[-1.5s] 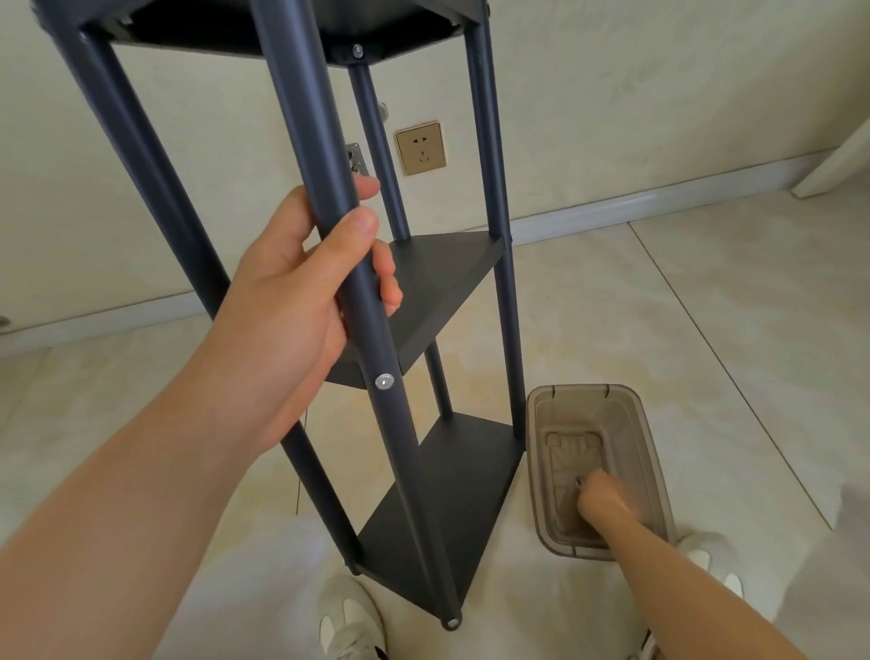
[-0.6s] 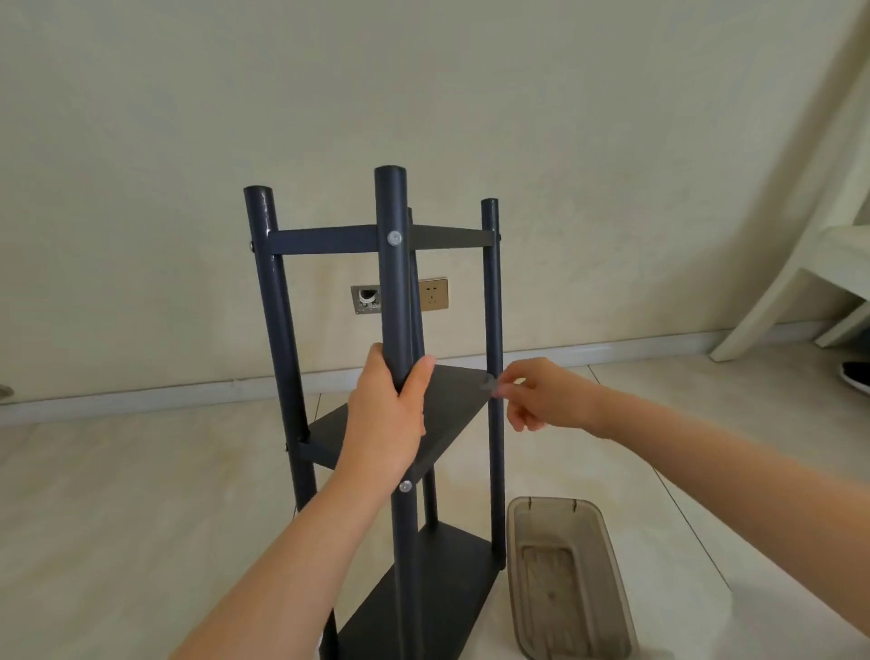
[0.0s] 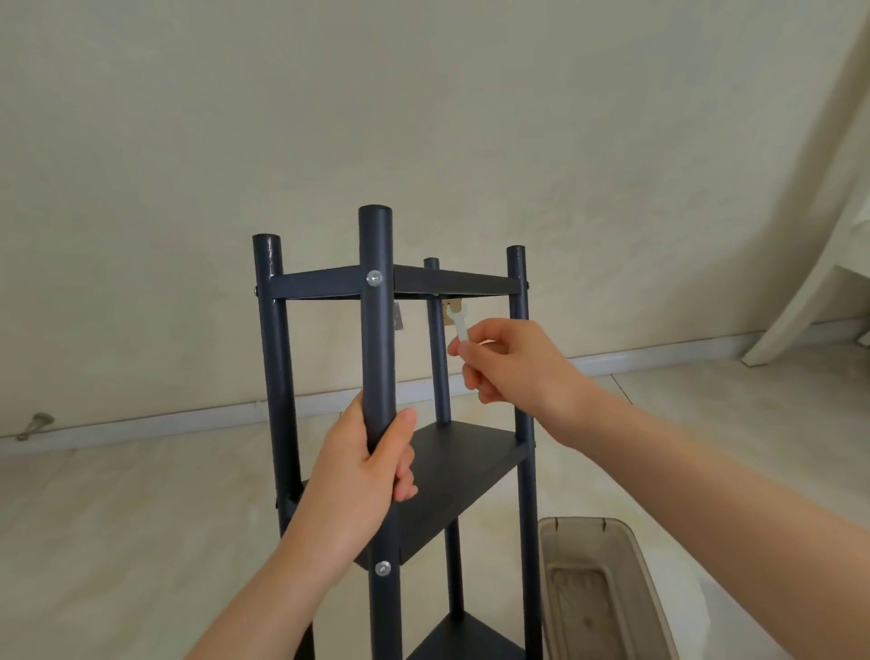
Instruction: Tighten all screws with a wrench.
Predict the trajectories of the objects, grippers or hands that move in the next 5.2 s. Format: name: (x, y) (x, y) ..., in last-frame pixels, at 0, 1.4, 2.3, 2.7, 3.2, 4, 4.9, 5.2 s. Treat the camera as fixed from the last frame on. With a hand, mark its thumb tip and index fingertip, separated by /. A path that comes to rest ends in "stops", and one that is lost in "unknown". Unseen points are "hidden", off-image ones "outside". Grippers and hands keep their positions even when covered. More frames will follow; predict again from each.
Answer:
black three-tier metal shelf rack: (442, 469) (401, 488) (391, 496) (392, 493) (404, 492) (398, 495) (388, 495) (389, 498)
small silver open-end wrench: (459, 327) (370, 315) (354, 308) (358, 323) (370, 312) (353, 306) (356, 312) (346, 314)
left hand: (411, 407)/(411, 414) (359, 423)/(343, 420) (352, 418)/(349, 399) (347, 417)/(345, 405) (356, 416)/(352, 406) (346, 415)/(348, 405) (340, 419)/(339, 402) (340, 420)/(340, 398)
right hand: (459, 340)/(448, 355) (372, 327)/(354, 347) (355, 320)/(346, 351) (361, 344)/(362, 374) (377, 328)/(377, 356) (354, 314)/(352, 355) (360, 324)/(360, 357) (349, 324)/(341, 359)

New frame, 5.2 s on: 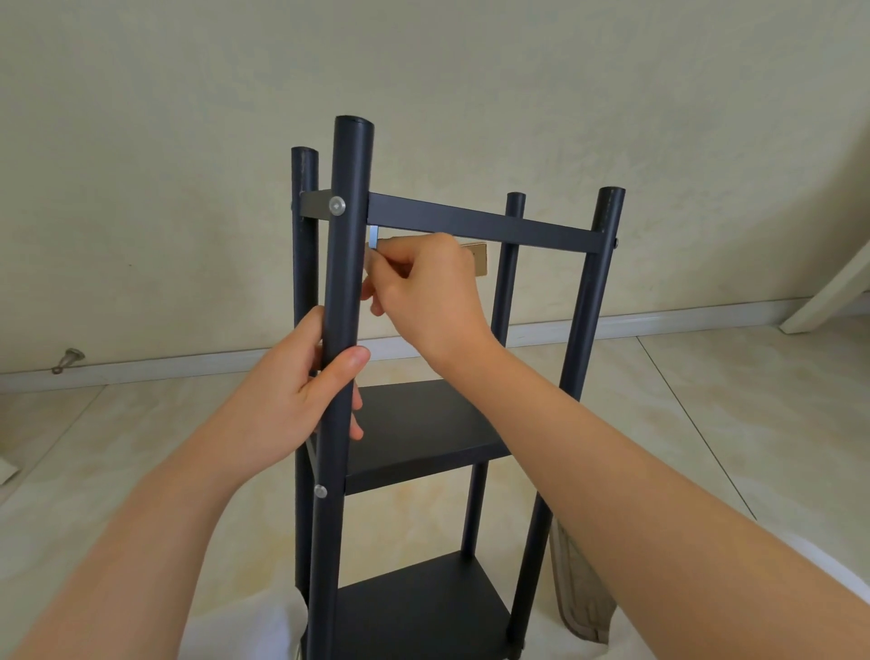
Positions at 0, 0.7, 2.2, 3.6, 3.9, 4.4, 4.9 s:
black three-tier metal shelf rack: (415, 431) (414, 431) (404, 432) (403, 433) (407, 428) (404, 420) (395, 412)
small silver open-end wrench: (372, 240) (372, 247) (360, 235) (366, 247) (423, 282) (560, 287) (534, 274)
left hand: (365, 349)/(365, 328) (367, 352)/(367, 340) (353, 355)/(364, 326) (345, 355)/(350, 338) (327, 351)/(330, 346) (310, 337)/(308, 343) (276, 320)/(261, 328)
right hand: (376, 251)/(366, 289) (378, 271)/(396, 307) (365, 243)/(359, 281) (370, 260)/(367, 294) (427, 300)/(431, 327) (552, 308)/(552, 319) (519, 302)/(515, 308)

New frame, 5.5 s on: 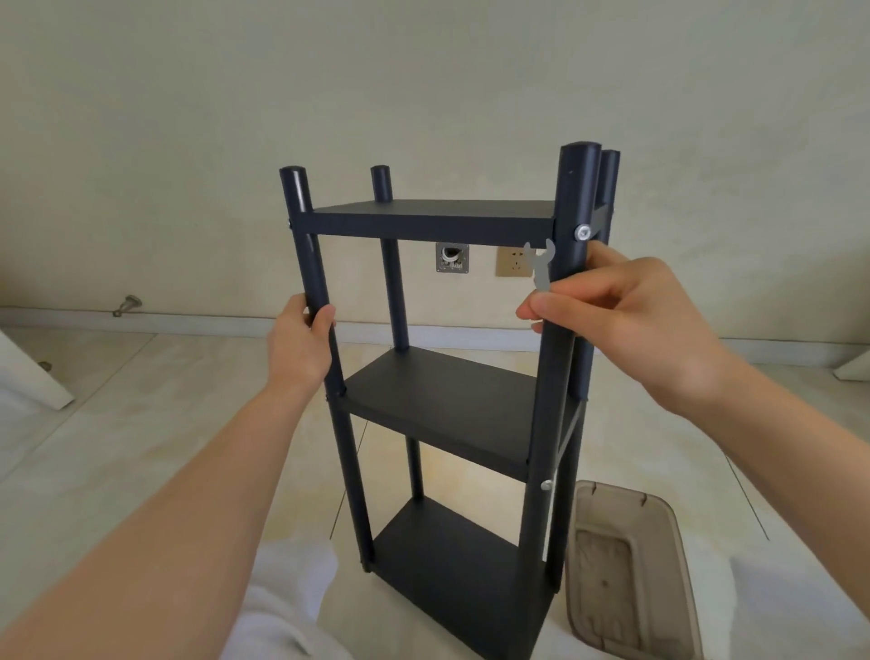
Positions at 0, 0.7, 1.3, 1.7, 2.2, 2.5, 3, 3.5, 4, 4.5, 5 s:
black three-tier metal shelf rack: (449, 404) (467, 442) (523, 441) (536, 448) (538, 435) (541, 437) (547, 439) (537, 437) (522, 427) (517, 434) (532, 437)
small silver open-end wrench: (541, 269) (514, 253) (526, 228) (535, 224) (551, 248) (535, 259) (538, 235) (508, 231) (485, 232) (521, 240) (518, 233)
left hand: (326, 300)/(323, 308) (556, 401)/(542, 376) (531, 359)/(533, 387) (534, 357)/(549, 351) (510, 331)/(527, 335) (511, 337)/(524, 343) (517, 338)/(530, 351) (500, 335)/(507, 349) (486, 328)/(494, 344) (490, 338)/(496, 349) (502, 338)/(506, 354)
right hand: (526, 303)/(519, 310) (505, 281)/(486, 291) (518, 257)/(497, 268) (530, 250)/(506, 265) (544, 278)/(529, 298) (537, 283)/(527, 317) (533, 250)/(514, 282) (506, 238)/(501, 287) (483, 246)/(490, 290) (519, 258)/(509, 291) (516, 244)/(503, 287)

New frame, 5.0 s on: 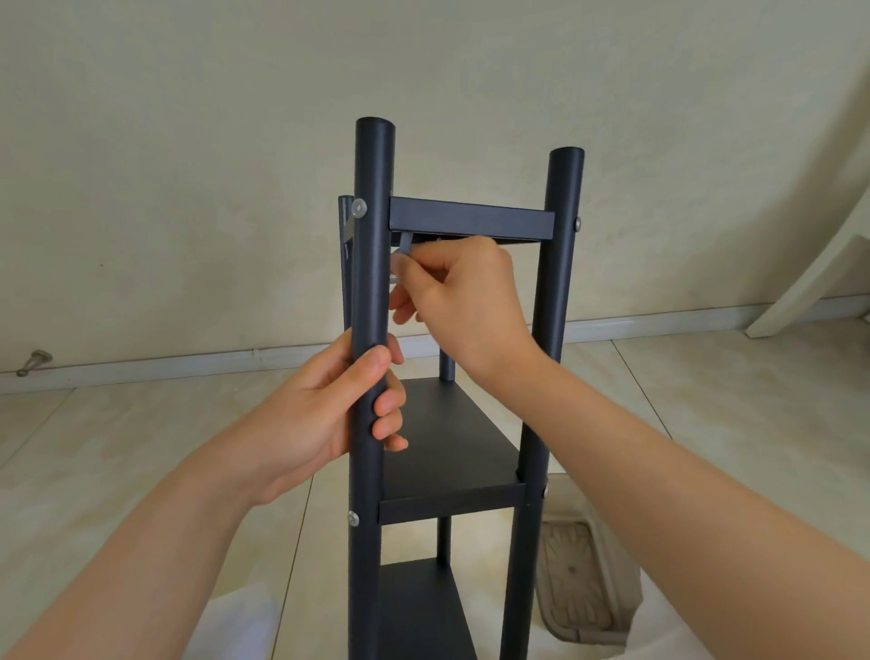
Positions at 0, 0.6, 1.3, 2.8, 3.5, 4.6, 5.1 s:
black three-tier metal shelf rack: (435, 449) (436, 452) (434, 450) (412, 441) (399, 435) (408, 441) (406, 441)
small silver open-end wrench: (405, 245) (403, 245) (412, 250) (455, 269) (479, 252) (414, 240) (401, 239)
left hand: (391, 354)/(404, 368) (390, 359)/(399, 369) (388, 354)/(398, 366) (380, 342)/(375, 352) (345, 331)/(333, 348) (306, 333)/(293, 330) (405, 334)/(415, 338)
right hand: (405, 256)/(399, 301) (402, 256)/(398, 307) (413, 263)/(415, 304) (465, 281)/(478, 319) (465, 274)/(451, 286) (407, 274)/(386, 280) (394, 273)/(374, 282)

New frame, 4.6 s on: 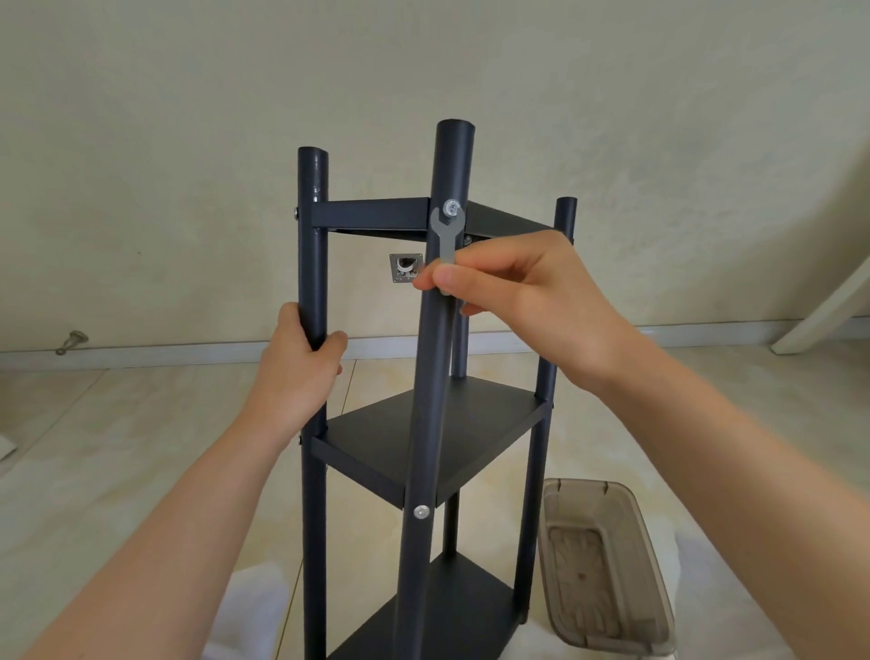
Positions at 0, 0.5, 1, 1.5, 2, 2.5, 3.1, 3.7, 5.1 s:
black three-tier metal shelf rack: (428, 433) (429, 431) (425, 440) (439, 446) (452, 442) (439, 439) (423, 445) (404, 444) (401, 447)
small silver open-end wrench: (447, 240) (435, 238) (419, 236) (425, 236) (448, 271) (410, 253) (390, 250) (378, 267) (378, 256)
left hand: (334, 325)/(322, 322) (433, 329)/(441, 334) (449, 329)/(453, 359) (431, 336)/(444, 366) (410, 329)/(427, 378) (377, 312)/(405, 379) (363, 315)/(389, 382) (339, 321)/(366, 390) (342, 325)/(365, 392)
right hand: (438, 271)/(418, 276) (426, 270)/(407, 277) (413, 266)/(395, 271) (420, 269)/(401, 286) (449, 292)/(441, 323) (407, 267)/(401, 300) (379, 262)/(383, 303) (381, 291)/(382, 323) (373, 263)/(382, 300)

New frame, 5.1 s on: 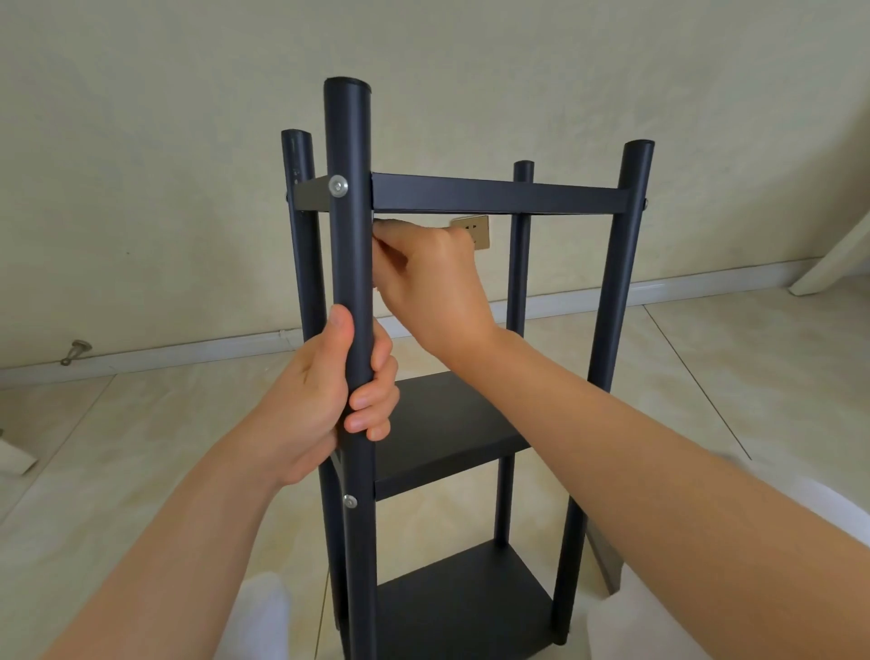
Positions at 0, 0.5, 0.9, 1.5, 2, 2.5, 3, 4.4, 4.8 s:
black three-tier metal shelf rack: (428, 426) (438, 417) (445, 416) (445, 424) (441, 425) (446, 417) (450, 413) (432, 408) (426, 407)
small silver open-end wrench: (379, 222) (389, 229) (394, 216) (386, 212) (384, 244) (510, 285) (579, 264) (503, 235) (469, 245)
left hand: (350, 299)/(382, 371) (350, 289)/(383, 362) (355, 285)/(387, 360) (364, 286)/(392, 361) (360, 283)/(387, 362) (365, 282)/(391, 355) (399, 309)/(368, 365) (287, 306)/(291, 335) (279, 309)/(283, 332)
right hand: (374, 231)/(389, 271) (394, 251)/(398, 290) (394, 228)/(410, 271) (386, 221)/(386, 268) (391, 261)/(408, 304) (519, 299)/(514, 330) (583, 276)/(573, 293) (499, 258)/(489, 282) (465, 270)/(455, 298)

